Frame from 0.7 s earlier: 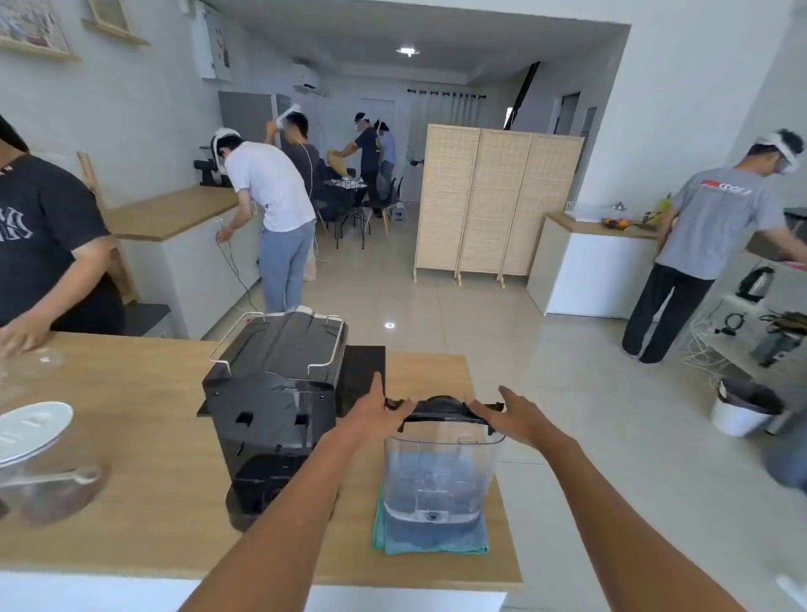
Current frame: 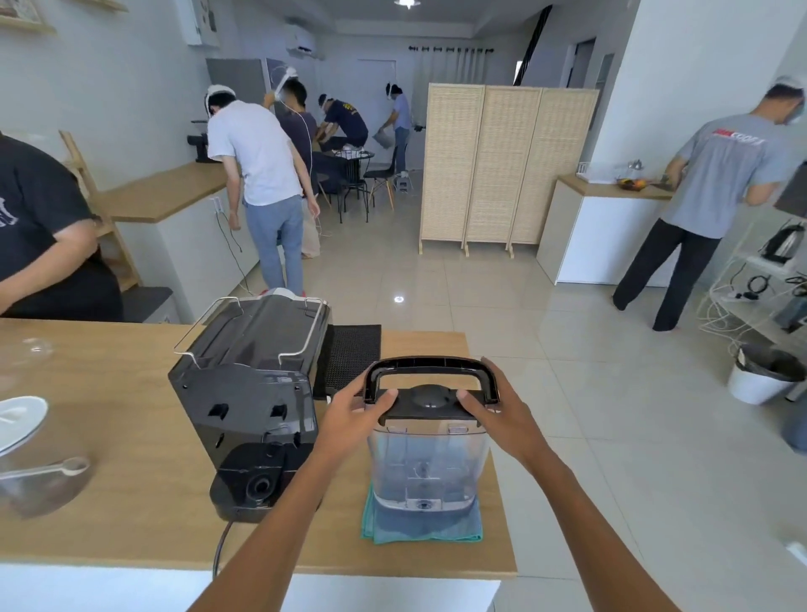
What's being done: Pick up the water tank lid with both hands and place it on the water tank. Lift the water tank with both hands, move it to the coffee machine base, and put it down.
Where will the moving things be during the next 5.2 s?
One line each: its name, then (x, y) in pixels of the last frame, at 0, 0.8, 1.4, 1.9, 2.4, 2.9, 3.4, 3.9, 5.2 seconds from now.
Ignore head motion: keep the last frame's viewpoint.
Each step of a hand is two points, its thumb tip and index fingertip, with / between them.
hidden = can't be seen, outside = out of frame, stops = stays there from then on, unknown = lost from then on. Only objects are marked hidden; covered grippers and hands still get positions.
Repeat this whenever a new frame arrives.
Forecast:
black water tank lid: (430, 400) (431, 401) (434, 411) (433, 413) (416, 404) (323, 407) (269, 390) (268, 381) (291, 393)
clear plastic water tank: (427, 464) (427, 464) (427, 464) (426, 470) (411, 466) (303, 471) (227, 457) (223, 444) (280, 457)
left hand: (396, 392)/(388, 374) (377, 372)/(375, 415) (400, 412)/(380, 371) (412, 447)/(370, 375) (386, 447)/(337, 368) (263, 456)/(204, 377) (195, 427)/(137, 360) (190, 417)/(140, 356) (186, 532)/(183, 475)
right hand: (459, 391)/(475, 361) (477, 375)/(483, 357) (464, 414)/(488, 377) (449, 451)/(492, 383) (435, 445)/(480, 372) (313, 452)/(383, 363) (228, 430)/(314, 356) (220, 420)/(305, 353) (300, 521)/(354, 475)

